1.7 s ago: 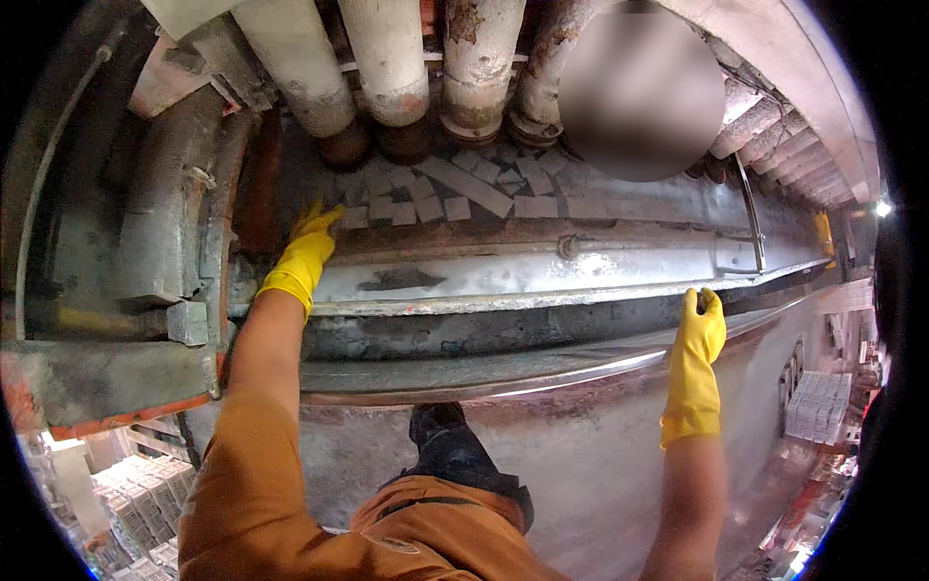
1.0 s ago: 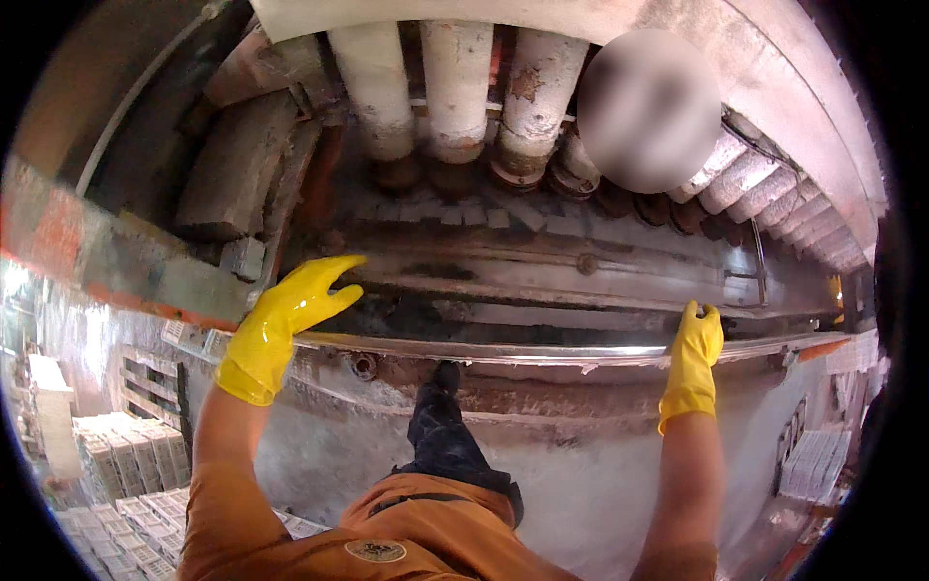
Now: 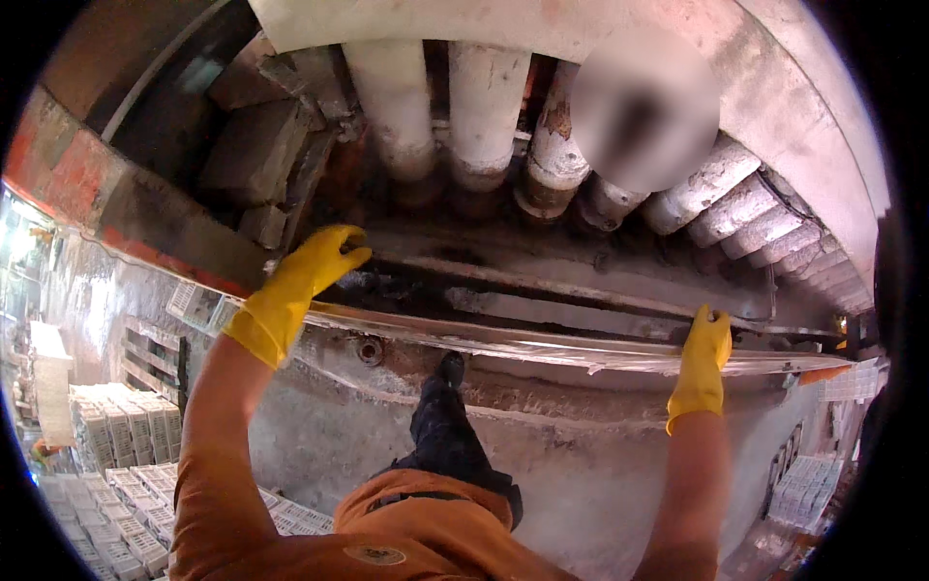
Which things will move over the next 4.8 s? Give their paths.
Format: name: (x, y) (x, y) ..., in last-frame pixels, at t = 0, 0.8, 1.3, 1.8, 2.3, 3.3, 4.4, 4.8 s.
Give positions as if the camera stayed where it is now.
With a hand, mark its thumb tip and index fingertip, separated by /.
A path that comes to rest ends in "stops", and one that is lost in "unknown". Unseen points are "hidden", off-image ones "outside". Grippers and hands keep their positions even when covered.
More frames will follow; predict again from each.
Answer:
small square grey stone tile: hidden hidden hidden (388, 240) (317, 398) hidden hidden hidden
left hand: (363, 252)/(357, 232) (387, 228)/(367, 211) (370, 226)/(363, 214) (375, 239)/(381, 238) (297, 405)/(319, 404) (323, 398)/(313, 371) (403, 259)/(382, 229) (374, 277)/(366, 248)
right hand: (705, 306)/(717, 312) (697, 360)/(709, 364) (695, 368)/(706, 372) (688, 388)/(700, 392) (683, 400)/(691, 401) (689, 390)/(697, 392) (698, 354)/(710, 359) (701, 330)/(714, 336)

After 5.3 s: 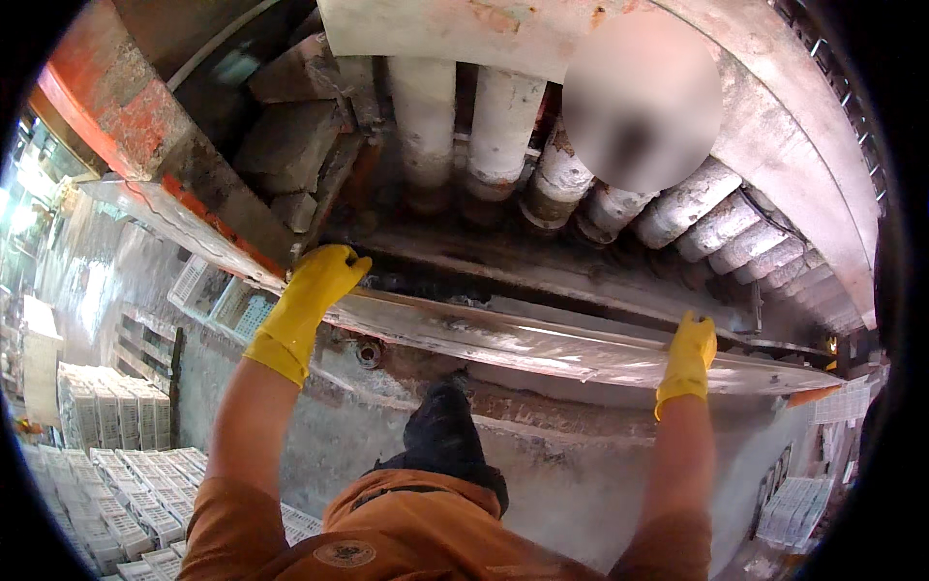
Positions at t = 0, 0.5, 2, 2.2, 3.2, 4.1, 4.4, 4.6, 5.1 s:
left hand: (367, 259)/(350, 257) (360, 255)/(344, 256) (332, 290)/(319, 286) (327, 298)/(315, 296) (332, 304)/(320, 303) (332, 285)/(320, 284) (332, 283)/(319, 283) (334, 274)/(321, 275) (343, 253)/(326, 255)
right hand: (691, 311)/(703, 319) (688, 319)/(698, 333) (701, 386)/(705, 393) (695, 396)/(698, 405) (690, 404)/(695, 413) (701, 383)/(702, 391) (700, 377)/(702, 386) (705, 367)/(709, 374) (709, 344)/(716, 351)

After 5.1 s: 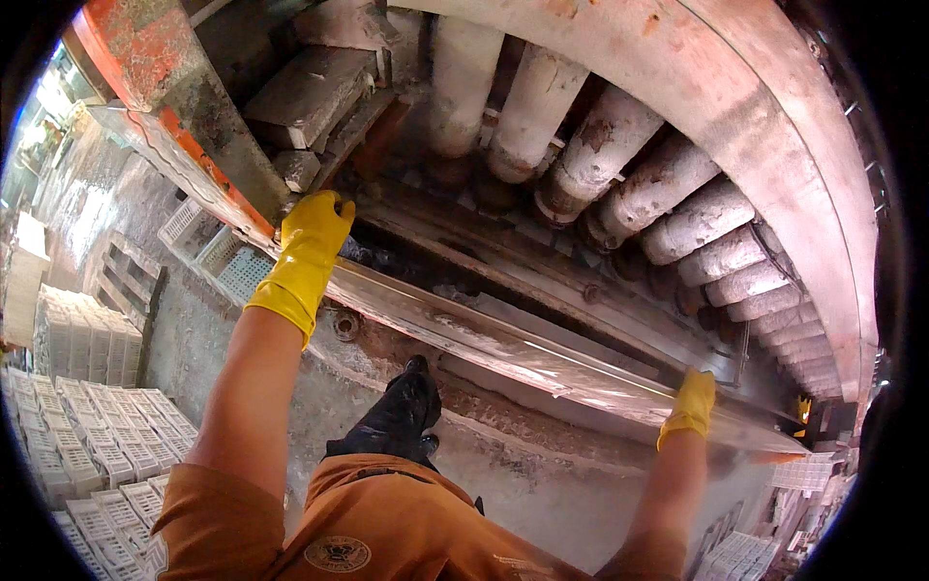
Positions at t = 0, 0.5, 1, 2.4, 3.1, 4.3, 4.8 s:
left hand: (351, 204)/(333, 203) (357, 194)/(340, 193) (350, 207)/(334, 206) (331, 243)/(316, 241) (326, 257)/(312, 253) (334, 236)/(319, 234) (340, 229)/(324, 227)
right hand: (693, 367)/(698, 376) (695, 351)/(699, 358) (692, 368)/(696, 377) (676, 410)/(674, 421) (667, 428)/(668, 437) (679, 402)/(681, 412) (684, 396)/(682, 408)

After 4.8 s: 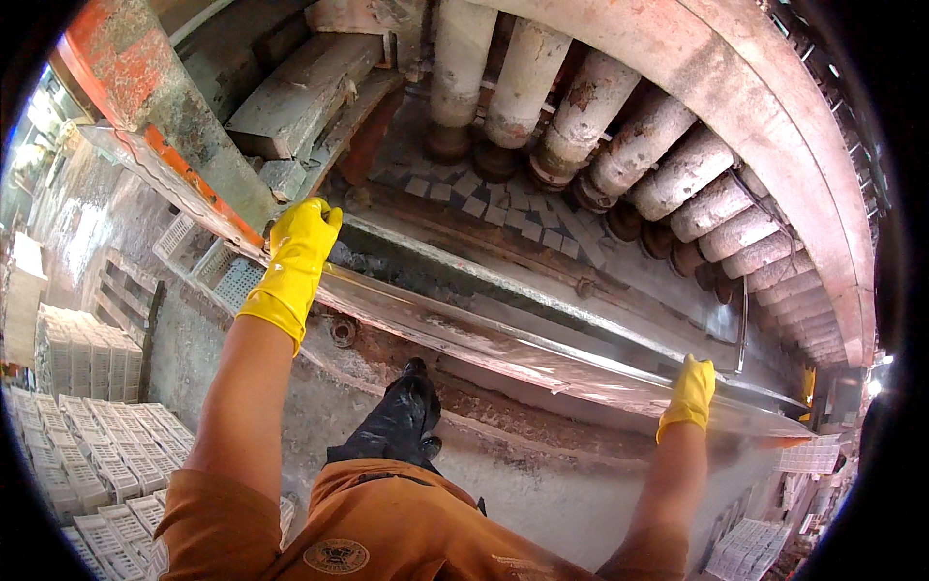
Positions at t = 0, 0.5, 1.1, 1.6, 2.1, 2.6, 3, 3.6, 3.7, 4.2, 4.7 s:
left hand: (338, 212)/(322, 212) (349, 194)/(331, 193) (357, 180)/(341, 181) (358, 184)/(340, 185) (344, 204)/(328, 204) unknown
right hand: (693, 354)/(692, 367) (698, 330)/(698, 342) (699, 310)/(704, 321) (699, 318)/(703, 330) (693, 343)/(697, 354) (691, 349)/(692, 362) (688, 366)/(691, 376) (684, 381)/(682, 393) (683, 382)/(683, 394) (689, 384)/(698, 391) (581, 330)/(599, 321)

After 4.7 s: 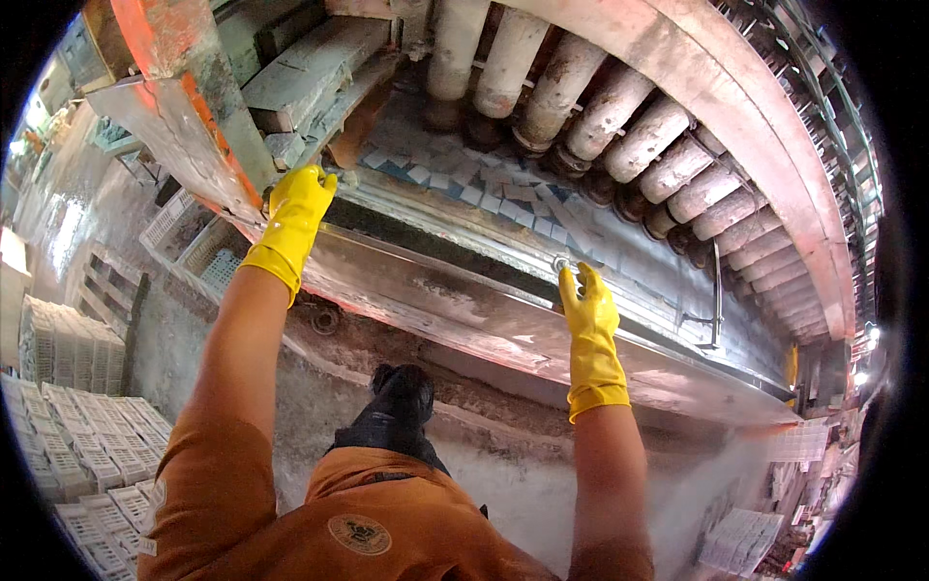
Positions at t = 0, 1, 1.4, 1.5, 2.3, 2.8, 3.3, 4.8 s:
left hand: (333, 180)/(318, 179) (376, 195)/(368, 185) (382, 188)/(376, 178) (384, 187)/(379, 175) (405, 109)/(396, 106) (405, 103)/(396, 102) (397, 104)/(387, 104) (395, 198)/(395, 198)
right hand: (564, 275)/(580, 271) (588, 253)/(599, 247) (601, 242)/(614, 233) (602, 236)/(613, 230) (597, 218)/(602, 216) (591, 251)/(599, 242) (591, 277)/(597, 267) (579, 322)/(589, 311)

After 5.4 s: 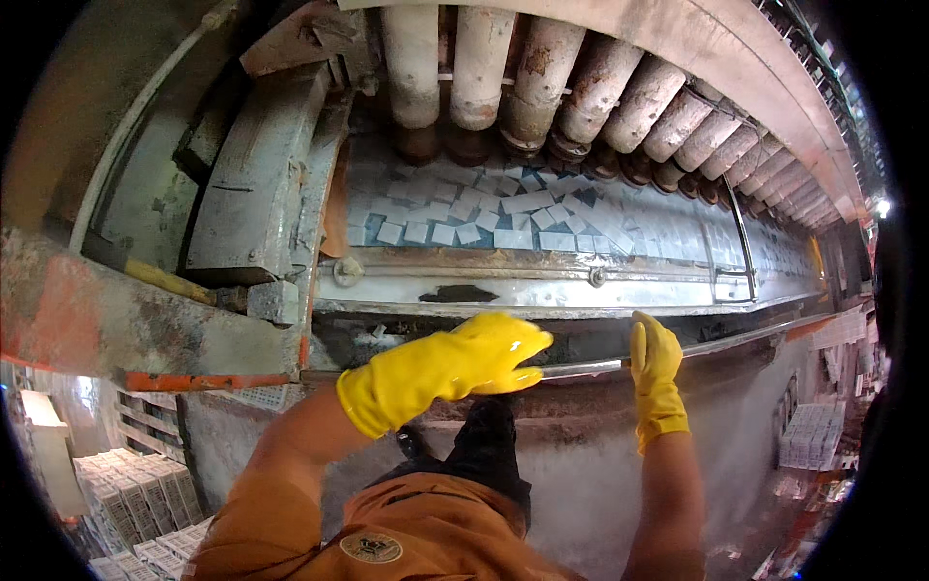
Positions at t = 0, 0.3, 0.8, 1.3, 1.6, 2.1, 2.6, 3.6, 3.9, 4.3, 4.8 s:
left hand: (533, 375)/(543, 336) (414, 389)/(410, 339) (407, 367)/(408, 317) (403, 352)/(407, 303) (404, 338)/(407, 291) (402, 303)/(397, 260) (402, 282)/(374, 245) (359, 259)/(332, 249) (345, 264)/(323, 267) (335, 285)/(314, 286) (334, 294)/(313, 292)
right hand: (637, 325)/(639, 313) (635, 314)/(639, 304) (632, 293)/(634, 284) (632, 276)/(634, 265) (631, 261)/(632, 251) (621, 230)/(622, 221) (608, 217)/(610, 213) (678, 254)/(682, 255) (672, 271)/(677, 280) (669, 296)/(679, 299) (672, 309)/(691, 306)

